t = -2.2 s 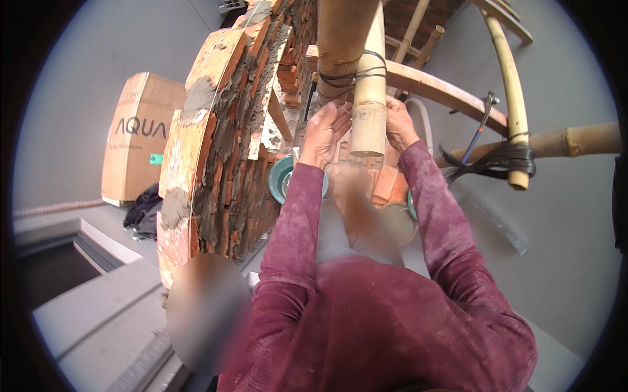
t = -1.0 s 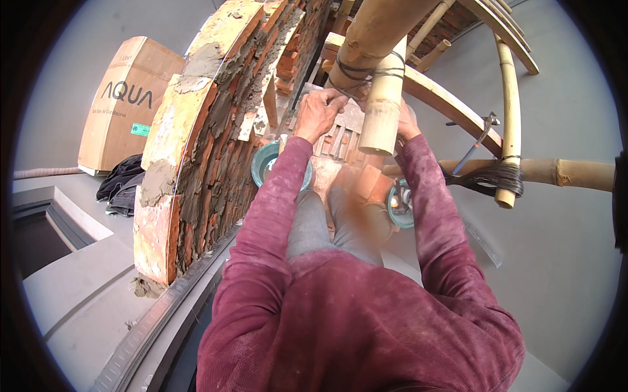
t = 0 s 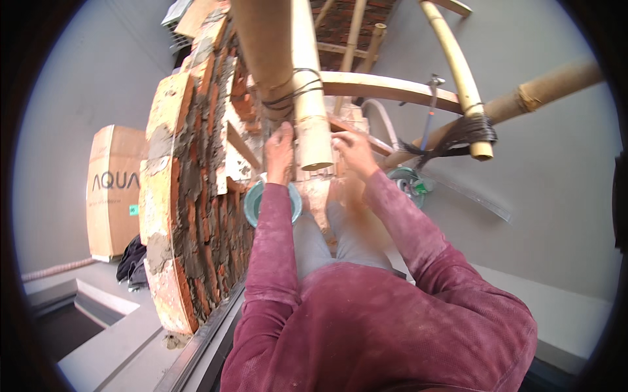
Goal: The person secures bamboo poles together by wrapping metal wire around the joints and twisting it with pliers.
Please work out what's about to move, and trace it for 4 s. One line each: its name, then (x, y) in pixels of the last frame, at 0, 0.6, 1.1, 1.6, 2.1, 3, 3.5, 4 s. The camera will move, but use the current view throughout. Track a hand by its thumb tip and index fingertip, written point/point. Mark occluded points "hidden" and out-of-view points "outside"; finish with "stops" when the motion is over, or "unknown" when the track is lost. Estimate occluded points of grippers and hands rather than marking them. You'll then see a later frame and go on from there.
blue-handled pliers: (431, 110) (441, 101) (467, 220) (352, 191) (322, 169) (321, 178) hidden hidden
left hand: (285, 125)/(288, 127) (294, 124)/(294, 125) (294, 123)/(309, 117) (300, 127)/(302, 124) (299, 133)/(296, 130) (311, 165)/(326, 156) (335, 144)/(336, 141) (326, 182)/(320, 161)
right hand: (338, 140)/(335, 132) (432, 105)/(437, 104) (460, 221)/(446, 199) (370, 207)/(363, 193) (332, 171)/(333, 154) (333, 175)/(318, 174) (338, 168)/(339, 145) (321, 139)/(323, 126)

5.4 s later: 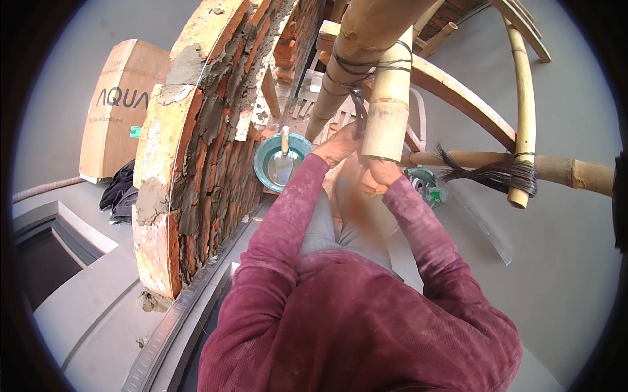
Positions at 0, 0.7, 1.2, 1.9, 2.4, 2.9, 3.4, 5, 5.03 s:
blue-handled pliers: (361, 125) (377, 156) (379, 157) (381, 158) (358, 113) (366, 132) (377, 157) (389, 159) (392, 155)
left hand: (375, 142)/(376, 123) (385, 139)/(392, 131) (383, 142)/(376, 129) (386, 142)/(393, 139) (377, 134)/(370, 123) (374, 115)/(366, 107) (391, 145)/(395, 137) (399, 134)/(397, 138) (398, 132)/(397, 136)
right hand: (368, 151)/(365, 141) (385, 163)/(369, 160) (366, 147)/(373, 126) (384, 164)/(370, 166) (354, 157)/(358, 147) (360, 130)/(361, 120) (384, 165)/(372, 161) (394, 164)/(391, 151) (393, 166)/(395, 150)

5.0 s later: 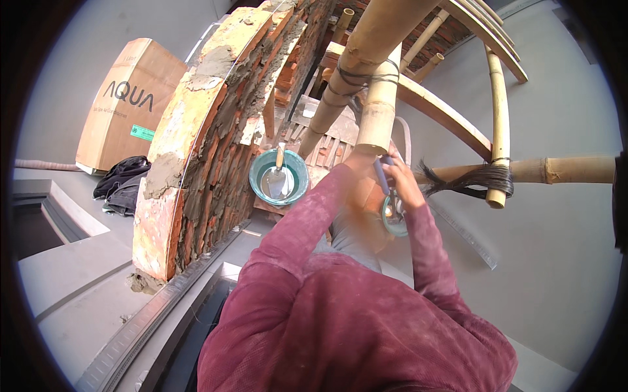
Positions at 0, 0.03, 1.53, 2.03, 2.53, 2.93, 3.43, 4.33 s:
blue-handled pliers: (380, 165) (382, 161) hidden (354, 133) (370, 148) (368, 167) (382, 164) (373, 169)
thin metal tie wire: (341, 95) (340, 95) (326, 93) (326, 80) (332, 95) (336, 99) stops
left hand: (389, 142)/(387, 146) (388, 140)/(387, 145) (366, 160)/(375, 151) (361, 135)/(353, 146) (380, 153)/(378, 139) (374, 159)/(384, 149) (380, 137)/(379, 144) (378, 140)/(377, 148)
right hand: (383, 169)/(381, 159) (383, 171)/(385, 158) (347, 175)/(348, 175) (355, 173)/(354, 173) (366, 169)/(374, 162) (359, 176)/(362, 181) (379, 173)/(382, 165) (371, 177)/(367, 176)

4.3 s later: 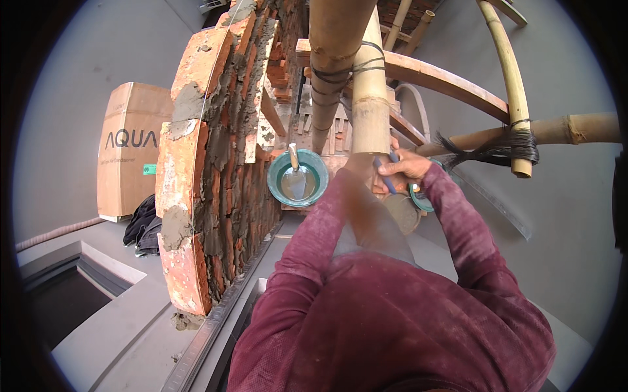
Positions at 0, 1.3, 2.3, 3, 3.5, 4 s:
blue-handled pliers: (383, 161) (378, 156) (368, 157) (378, 155) (389, 159) (409, 164)
left hand: (381, 129)/(382, 137) (371, 159)/(372, 153) unknown
right hand: (382, 171)/(379, 168) (376, 166)/(366, 162) (365, 151)/(354, 157) (380, 170)/(374, 151) (390, 184)/(385, 155) (402, 179)/(402, 163)

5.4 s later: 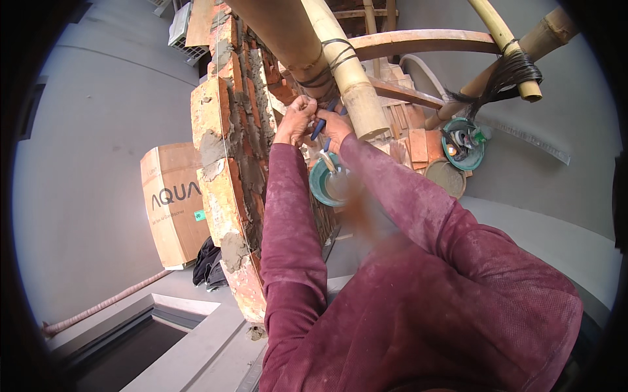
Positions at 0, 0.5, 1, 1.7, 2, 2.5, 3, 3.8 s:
blue-handled pliers: (332, 118) (347, 125) (332, 121) (341, 116) (336, 109) (336, 110) (339, 113) (333, 130)
right hand: (313, 110)/(317, 105) (347, 108)/(347, 108) (318, 108)/(319, 106) (332, 105)/(336, 106) (323, 102)/(324, 104) (324, 105)/(323, 106) (326, 104)/(326, 106) (329, 116)/(328, 113)

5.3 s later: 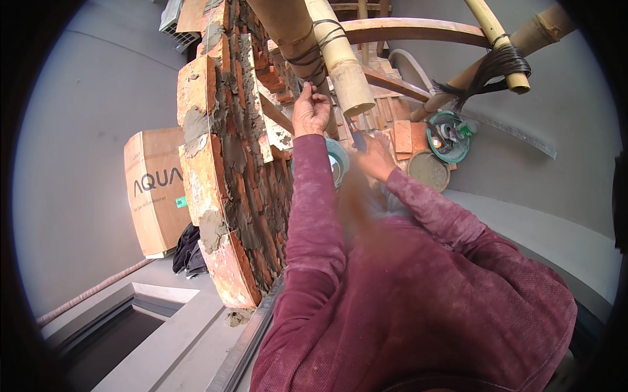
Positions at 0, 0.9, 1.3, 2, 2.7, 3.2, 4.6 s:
blue-handled pliers: (352, 129) (325, 126) (317, 128) (311, 129) stops
left hand: (304, 83)/(307, 83) (324, 107)/(315, 103) (320, 112)/(305, 100) (318, 113)/(304, 100) (311, 109)/(311, 122) (312, 107)/(321, 119) (308, 109)/(321, 117)
right hand: (360, 152)/(354, 134) (329, 155)/(322, 130) (319, 160)/(314, 123) (302, 146)/(304, 139) (295, 164)/(308, 144) (304, 141)/(294, 150) (298, 155)/(297, 149)

